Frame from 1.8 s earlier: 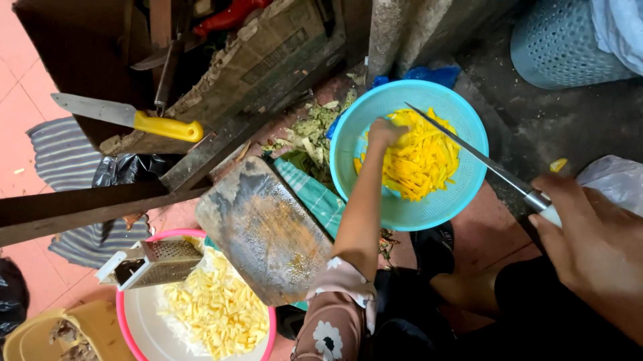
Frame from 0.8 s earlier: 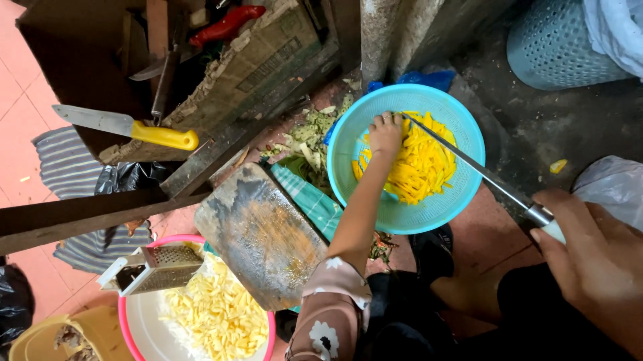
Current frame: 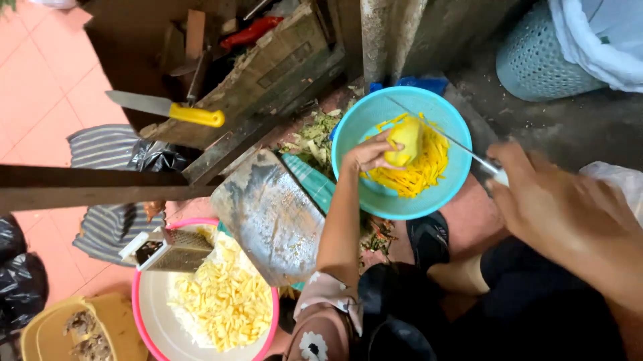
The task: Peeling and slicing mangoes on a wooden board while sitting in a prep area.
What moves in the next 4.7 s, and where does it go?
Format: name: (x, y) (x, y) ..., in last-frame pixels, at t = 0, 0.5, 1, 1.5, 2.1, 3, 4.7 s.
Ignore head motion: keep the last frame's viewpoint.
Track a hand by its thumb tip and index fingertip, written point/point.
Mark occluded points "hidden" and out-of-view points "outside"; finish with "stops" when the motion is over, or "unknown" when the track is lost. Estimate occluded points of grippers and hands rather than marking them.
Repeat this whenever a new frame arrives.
large knife with white handle: (457, 143) (462, 106) (383, 117) (403, 106) (379, 115) (388, 137) hidden
peeled yellow mango: (404, 141) (392, 119) (358, 121) (343, 129) (327, 139) (344, 174) (312, 227)
left hand: (398, 147)/(405, 130) (410, 140)/(385, 107) (385, 143)/(348, 117) (318, 133)/(327, 115) (295, 143)/(319, 122) (329, 161)/(365, 160) (282, 235)/(301, 219)
right hand: (504, 195)/(508, 158) (489, 152)/(510, 140) (390, 169)/(416, 138) (404, 134)/(425, 116) (411, 153)/(423, 138) (400, 168)/(408, 145) (365, 156)/(364, 141)

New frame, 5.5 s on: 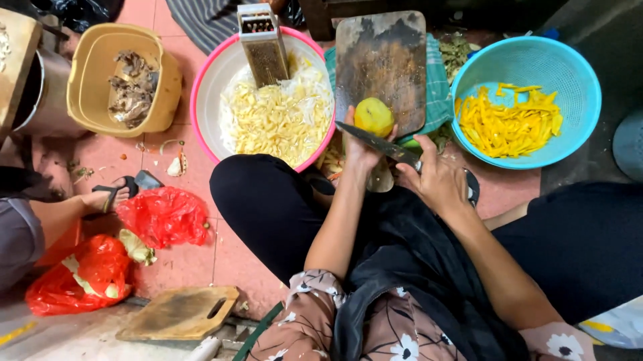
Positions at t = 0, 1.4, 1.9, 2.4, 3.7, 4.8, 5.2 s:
large knife with white handle: (387, 148) (381, 147) (381, 141) (382, 137) (393, 135) (376, 113) (363, 114)
peeled yellow mango: (373, 117) (368, 119) (357, 117) (364, 116) (371, 119) (370, 115) (368, 113)
left hand: (348, 102)/(371, 108) (344, 105)/(365, 107) (334, 111)/(352, 110) (340, 105)/(359, 108) (345, 107)/(363, 110) (370, 114)/(356, 106) (365, 117)/(354, 106)
right hand: (398, 169)/(419, 136) (387, 162)/(417, 129) (388, 158)/(416, 132) (391, 152)/(414, 133) (426, 138)/(424, 120) (389, 135)/(398, 120) (389, 140)/(390, 132)

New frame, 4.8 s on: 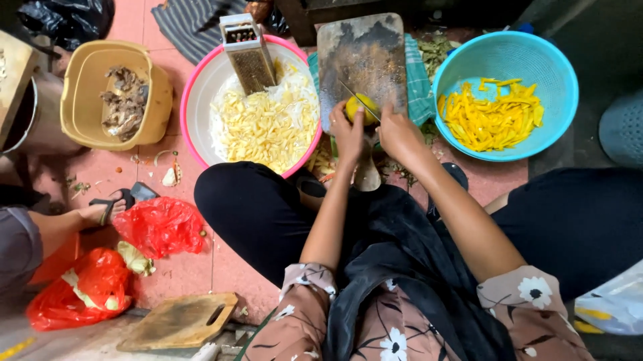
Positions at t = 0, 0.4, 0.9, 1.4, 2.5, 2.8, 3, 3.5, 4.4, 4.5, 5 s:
large knife with white handle: (368, 108) (355, 109) (358, 112) (369, 105) (473, 86) (473, 62) (443, 76) (391, 130) (395, 136) (393, 134) (385, 132)
peeled yellow mango: (362, 110) (360, 109) (363, 110) (370, 111) (395, 89) (411, 83) (390, 95) (380, 99) (358, 103) stops
left hand: (362, 110)/(347, 102) (356, 113)/(345, 102) (351, 109)/(348, 103) (359, 105)/(357, 103) (382, 68)/(397, 71) (384, 76)/(407, 71) (356, 80)/(406, 73) (342, 82)/(380, 78) (327, 90)/(350, 90) (330, 91)/(350, 90) (334, 94)/(353, 91)
right hand: (381, 129)/(389, 114) (382, 134)/(382, 126) (380, 133)/(381, 133) (391, 132)/(394, 130) (460, 117)/(474, 106) (441, 104)/(459, 74) (423, 118)/(424, 107) (410, 150)/(432, 104) (404, 149)/(427, 103) (404, 149)/(427, 103) (392, 145)/(415, 98)

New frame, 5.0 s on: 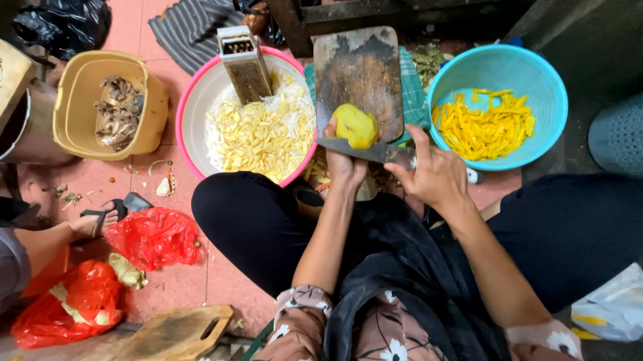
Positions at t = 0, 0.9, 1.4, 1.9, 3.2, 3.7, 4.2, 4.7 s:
large knife with white handle: (380, 152) (384, 148) (391, 148) (388, 143) (404, 93) (395, 96) (389, 86) (365, 130)
peeled yellow mango: (355, 126) (366, 130) (367, 127) (364, 129) (364, 107) (364, 109) (350, 101) (361, 97)
left hand: (330, 115)/(348, 111) (341, 115)/(360, 111) (338, 115)/(359, 112) (337, 119)/(355, 115) (360, 122)/(333, 115) (377, 112)/(346, 98) (322, 96)/(343, 85) (328, 89)/(356, 87)
right hand: (387, 165)/(409, 120) (386, 160)/(409, 120) (422, 139)/(414, 121) (414, 142)/(411, 123) (406, 121)/(414, 114) (380, 110)/(388, 117) (380, 115)/(390, 106) (378, 147)/(391, 105)

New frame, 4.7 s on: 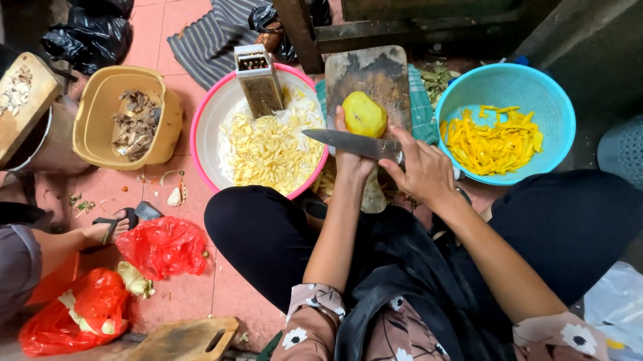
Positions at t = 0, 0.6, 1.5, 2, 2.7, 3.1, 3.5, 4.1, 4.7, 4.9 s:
large knife with white handle: (367, 146) (361, 149) (382, 143) (377, 124) (381, 135) (384, 140) (380, 136) (378, 134) (381, 144) (383, 149)
peeled yellow mango: (364, 115) (355, 120) (373, 141) (371, 128) (369, 127) (374, 131) (372, 134) stops
left hand: (332, 107)/(358, 105) (326, 113)/(349, 113) (358, 124)/(364, 131) (377, 129)/(357, 119) (375, 129)/(360, 118) (381, 133)/(365, 118) (378, 133)/(364, 122) (377, 135)/(362, 124) (370, 137)/(358, 127) (369, 137)/(357, 127)
right hand: (379, 163)/(391, 123) (375, 163)/(382, 126) (392, 157)/(383, 135) (390, 140)/(380, 119) (400, 167)/(403, 145) (405, 174)/(405, 161) (402, 167)/(403, 163) (399, 162)/(398, 153) (388, 160)/(392, 151) (391, 166)/(394, 161)

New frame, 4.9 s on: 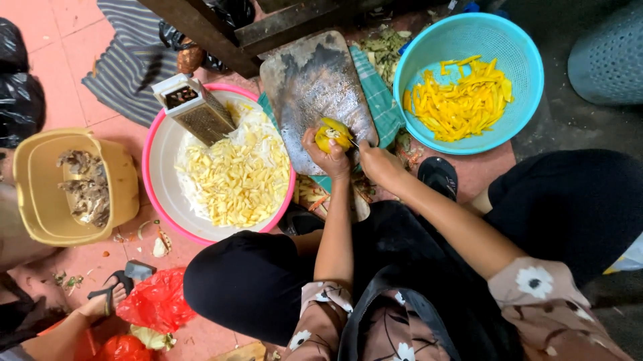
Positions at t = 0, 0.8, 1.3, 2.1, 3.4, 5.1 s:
large knife with white handle: (353, 142) (353, 135) (360, 142) (376, 120) (358, 138) hidden
peeled yellow mango: (333, 135) (334, 150) (333, 138) (319, 139) (293, 125) (293, 125)
small yellow mango slice: hidden (349, 125) (349, 125) (349, 125) (330, 126) (337, 118)
left hand: (334, 140)/(319, 131) (351, 164)/(317, 137) (341, 155)/(319, 125) (335, 144)/(300, 129) (343, 134)/(325, 120) outside
right hand: (366, 159)/(367, 151) (374, 156)/(376, 150) (382, 160)/(382, 157) (390, 148)/(400, 142) (372, 159)/(358, 132) (368, 161)/(354, 128)

